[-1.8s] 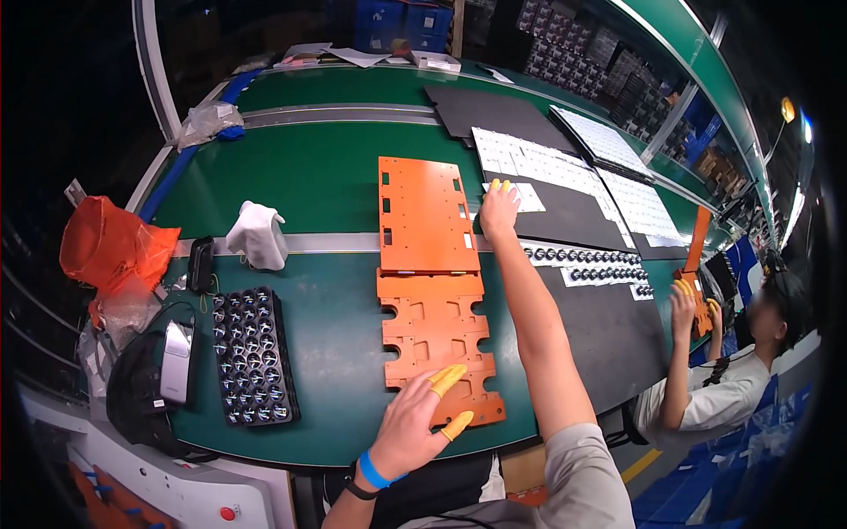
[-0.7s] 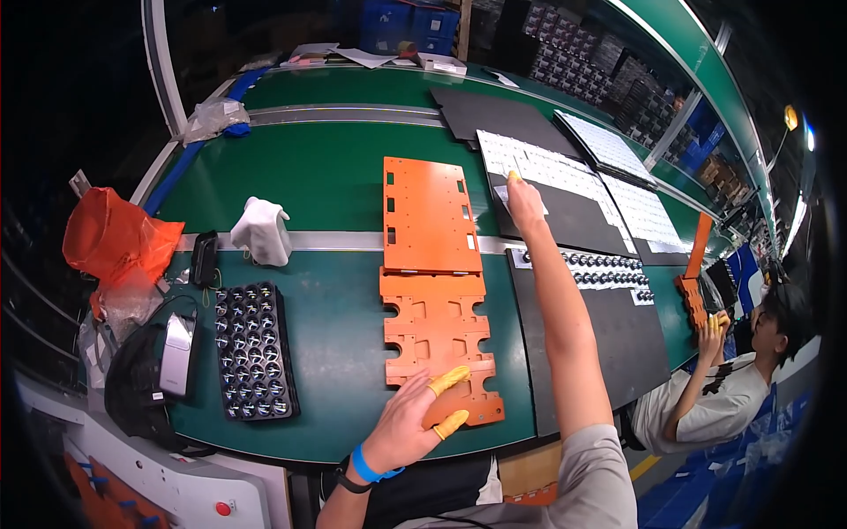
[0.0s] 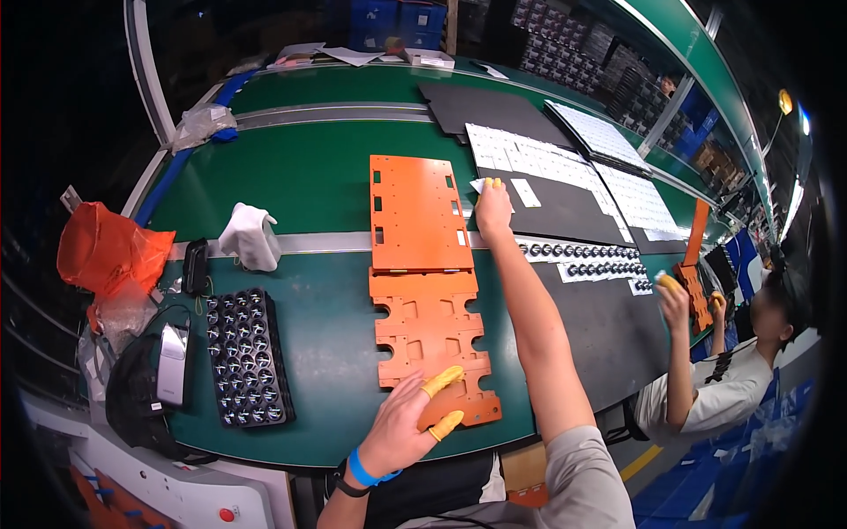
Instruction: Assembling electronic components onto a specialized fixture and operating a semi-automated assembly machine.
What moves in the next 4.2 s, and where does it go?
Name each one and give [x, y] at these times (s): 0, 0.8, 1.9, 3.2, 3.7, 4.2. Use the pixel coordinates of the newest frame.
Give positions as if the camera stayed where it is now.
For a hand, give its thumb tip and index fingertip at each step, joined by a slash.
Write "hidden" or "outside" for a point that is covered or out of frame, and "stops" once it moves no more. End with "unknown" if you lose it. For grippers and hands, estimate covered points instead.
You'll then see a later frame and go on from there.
stack of small white circuit boards: [487, 188] [510, 186] [496, 183] [474, 184] [486, 179] [485, 181]
right hand: [486, 194]/[489, 184] [503, 186]/[502, 181] [484, 187]/[508, 173] [488, 193]/[488, 181] [496, 187]/[498, 185] [497, 191]/[497, 190]

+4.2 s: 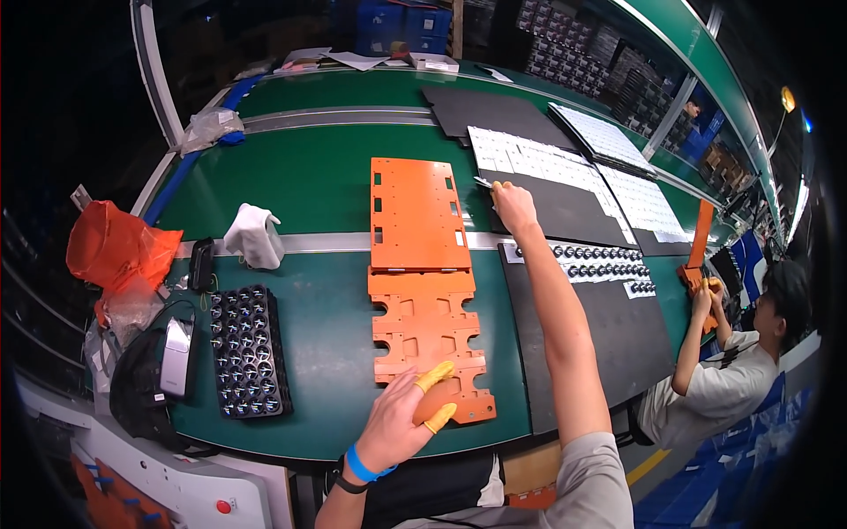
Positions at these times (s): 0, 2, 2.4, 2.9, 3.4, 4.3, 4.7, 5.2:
stack of small white circuit boards: [486, 184] [440, 330] [415, 376] [412, 372] [430, 372] [416, 353] [413, 371] [410, 379]
small white square circuit board: hidden [516, 218] [516, 218] [516, 218] [516, 218] [516, 218] [477, 252] [403, 313]
left hand: [448, 407]/[441, 368] [397, 370]/[420, 335] [399, 360]/[432, 335] [387, 328]/[425, 316] [402, 331]/[445, 327] [399, 320]/[426, 320] [406, 343]/[422, 335] [406, 354]/[418, 337]
right hand: [498, 194]/[498, 192] [491, 323]/[470, 309] [469, 368]/[441, 348] [425, 406]/[412, 341] [514, 235]/[543, 227] [440, 305]/[444, 282] [501, 199]/[516, 185] [500, 207]/[501, 203]

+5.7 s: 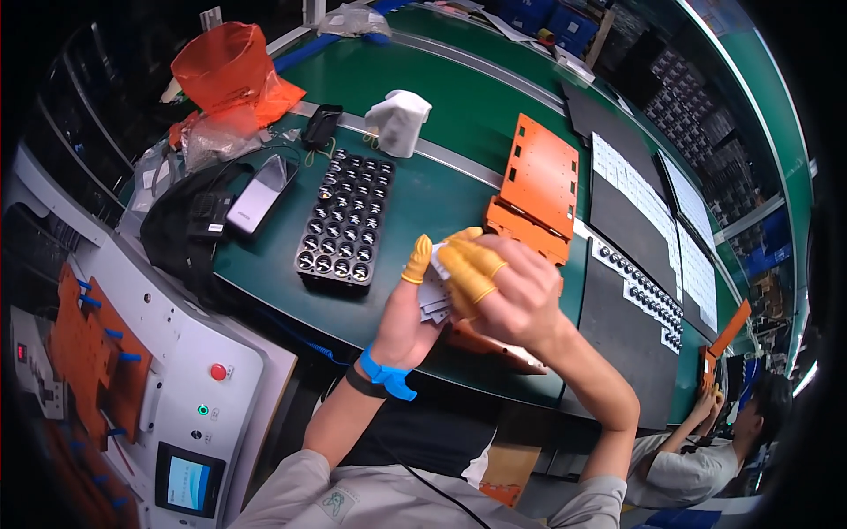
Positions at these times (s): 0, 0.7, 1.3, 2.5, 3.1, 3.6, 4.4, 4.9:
stack of small white circuit boards: [434, 296] [382, 341] [356, 320] [478, 341] [471, 345] [470, 341] [440, 336] [423, 335]
small white square circuit board: [441, 261] [376, 334] [390, 310] [509, 339] [562, 270] [553, 267] stops
round black component: hidden hidden [394, 279] [524, 342] hidden hidden hidden hidden
left hand: [417, 235]/[460, 234] [387, 335]/[407, 302] [372, 316]/[386, 269] [506, 343]/[505, 300] [475, 322]/[494, 303] [467, 351]/[489, 296] [428, 348]/[448, 287] [407, 312]/[442, 288]
right hand: [456, 280]/[454, 253] [334, 198]/[358, 195] [397, 294]/[406, 273] [527, 362]/[539, 333] [572, 268]/[569, 289] [561, 267]/[563, 291] [560, 269]/[564, 291] [516, 230]/[537, 238]

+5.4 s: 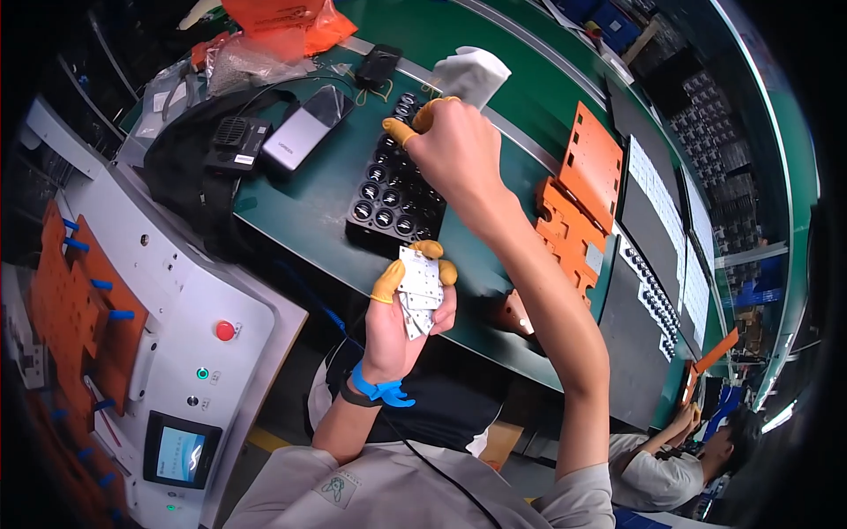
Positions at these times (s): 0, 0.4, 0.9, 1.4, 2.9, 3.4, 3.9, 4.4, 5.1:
stack of small white circuit boards: [420, 291] [416, 290] [428, 296] [480, 322] [508, 350] [490, 333] [490, 324] [488, 317] [443, 297]
small white square circuit board: [420, 274] [417, 271] [454, 273] [518, 313] [635, 292] [590, 291] [584, 288] [584, 288] [591, 287]
round black component: hidden hidden [489, 280] [514, 298] [618, 297] hidden hidden hidden hidden
left hand: [395, 259]/[440, 249] [394, 260]/[442, 248] [429, 270]/[453, 241] [513, 333]/[502, 282] [511, 323]/[541, 319] [490, 303]/[524, 302] [487, 293]/[523, 293] [485, 290]/[515, 293] [426, 261]/[470, 253]
right hand: [400, 131]/[425, 133] [405, 130]/[432, 133] [491, 292]/[496, 270] [516, 313]/[524, 286] [608, 297]/[618, 286] [590, 290]/[588, 302] [581, 287]/[593, 309] [579, 289]/[599, 309] [456, 148]/[465, 140]

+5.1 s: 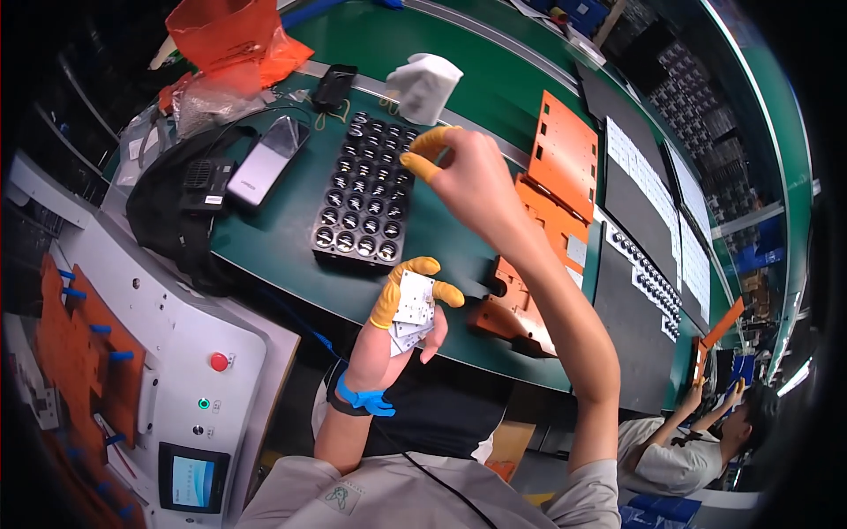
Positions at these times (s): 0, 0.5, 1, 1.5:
stack of small white circuit boards: [412, 312] [388, 320] [409, 314] [451, 327]
round black component: hidden hidden [426, 262] [487, 325]
left hand: [389, 280]/[435, 265] [378, 290]/[415, 276] [385, 289]/[423, 274] [479, 350]/[468, 282]
right hand: [411, 161]/[421, 151] [361, 134]/[385, 136] [426, 280]/[431, 249] [496, 336]/[496, 314]

